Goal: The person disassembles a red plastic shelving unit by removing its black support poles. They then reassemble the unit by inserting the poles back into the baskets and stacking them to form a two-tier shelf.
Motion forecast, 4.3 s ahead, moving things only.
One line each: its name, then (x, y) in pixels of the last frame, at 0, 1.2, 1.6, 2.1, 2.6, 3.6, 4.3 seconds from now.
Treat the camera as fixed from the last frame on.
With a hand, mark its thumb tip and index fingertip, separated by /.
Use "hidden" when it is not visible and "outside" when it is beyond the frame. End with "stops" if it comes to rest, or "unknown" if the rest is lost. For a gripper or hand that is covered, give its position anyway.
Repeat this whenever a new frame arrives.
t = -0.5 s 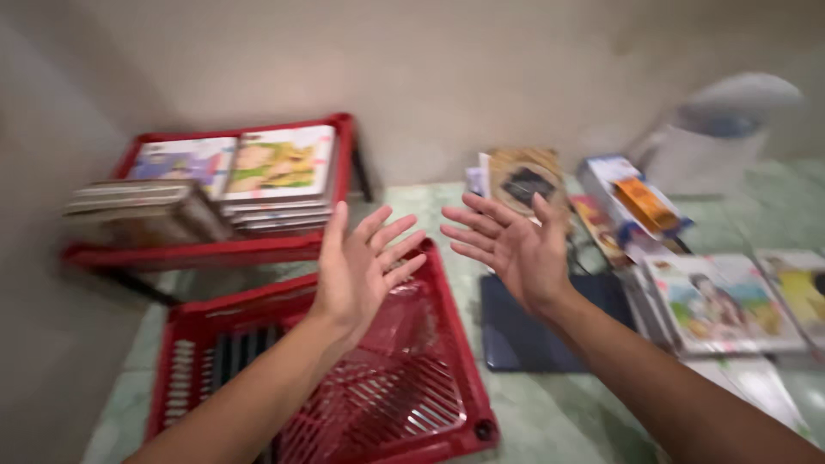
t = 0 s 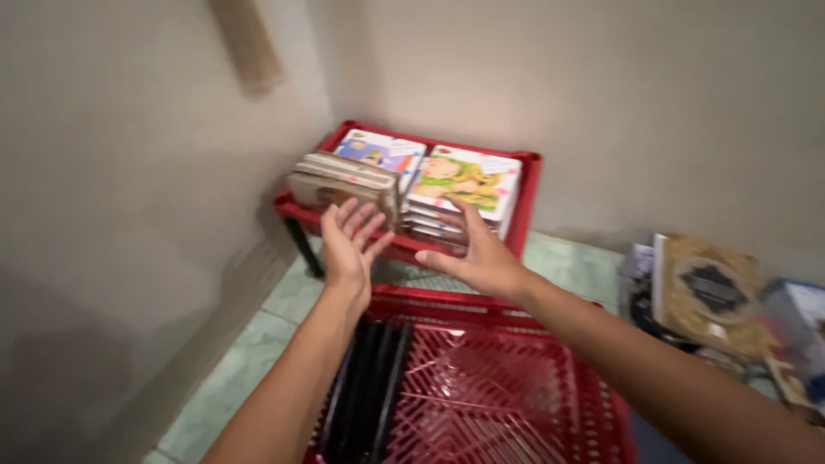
stack of board books with Arabic-titled cover: (343, 188) (439, 201) (809, 388) outside outside hidden hidden
stack of board books with girl and tiger cover: (464, 191) (464, 191) (464, 191) (464, 191) (464, 191) (464, 191) (452, 202)
left hand: (329, 209)/(354, 200) (390, 211)/(351, 155) (758, 343)/(719, 326) outside outside (449, 249)/(450, 241) (417, 262)/(417, 261)
right hand: (427, 256)/(456, 201) (459, 217)/(488, 156) outside outside outside (478, 258)/(484, 242) (458, 259)/(426, 185)

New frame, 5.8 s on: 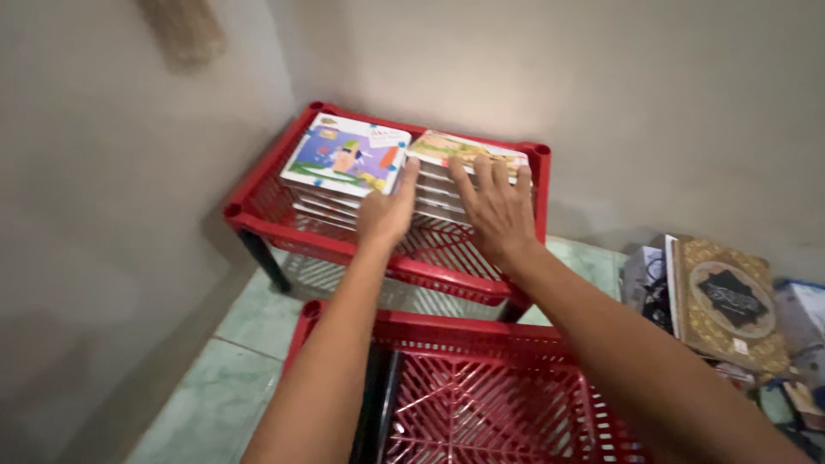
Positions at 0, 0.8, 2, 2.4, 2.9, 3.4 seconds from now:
stack of board books with girl and tiger cover: (464, 178) (595, 246) outside outside outside outside
left hand: (415, 156)/(395, 191) (603, 253)/(624, 257) outside outside outside outside
right hand: (485, 217)/(457, 159) (726, 354)/(788, 317) outside outside outside outside

